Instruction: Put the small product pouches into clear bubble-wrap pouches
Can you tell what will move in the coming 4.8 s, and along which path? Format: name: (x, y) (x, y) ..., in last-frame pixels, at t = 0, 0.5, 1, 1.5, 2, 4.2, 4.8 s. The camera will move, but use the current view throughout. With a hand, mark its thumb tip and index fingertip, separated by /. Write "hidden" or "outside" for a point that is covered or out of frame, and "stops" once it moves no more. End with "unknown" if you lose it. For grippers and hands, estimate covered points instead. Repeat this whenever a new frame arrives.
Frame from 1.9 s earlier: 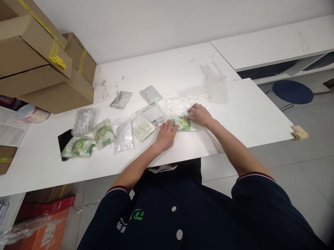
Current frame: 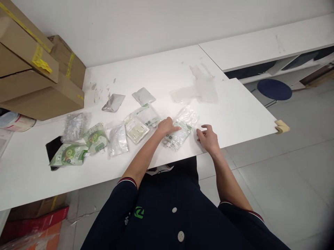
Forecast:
green and white product pouch: (177, 135) (177, 136) (175, 137) (169, 134) (123, 115) stops
clear bubble-wrap pouch: (181, 128) (177, 129) (174, 136) (170, 133) (123, 115) stops
silver and olive foil pouch: (114, 103) (114, 103) (114, 103) (114, 103) (114, 103) hidden (188, 111)
clear bubble-wrap pouch: (186, 94) (186, 94) (186, 94) (186, 94) (186, 94) (172, 124) (174, 128)
left hand: (181, 129)/(172, 125) (173, 124)/(171, 122) (171, 126)/(172, 116) (170, 127)/(168, 124) (124, 109)/(121, 109) (175, 114)/(176, 117) (169, 143)/(171, 146)
right hand: (197, 128)/(201, 125) (188, 123)/(186, 118) (179, 127)/(180, 123) (173, 118)/(177, 119) (169, 115)/(169, 115) unknown

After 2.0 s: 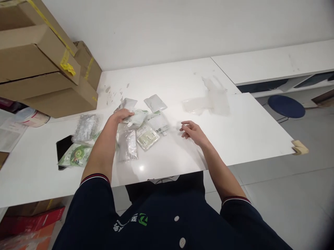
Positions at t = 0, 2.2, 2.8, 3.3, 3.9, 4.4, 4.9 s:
silver and olive foil pouch: (128, 104) hidden (202, 122) (191, 145) (189, 145) (189, 133) (191, 140)
clear bubble-wrap pouch: (198, 105) (183, 133) (186, 137) (184, 130) (185, 127) (184, 123) (182, 126)
left hand: (137, 114)/(133, 114) (187, 123)/(188, 126) (181, 153)/(181, 156) (176, 158)/(178, 157) (176, 147)/(178, 149) (178, 139)/(185, 131) (178, 141)/(184, 134)

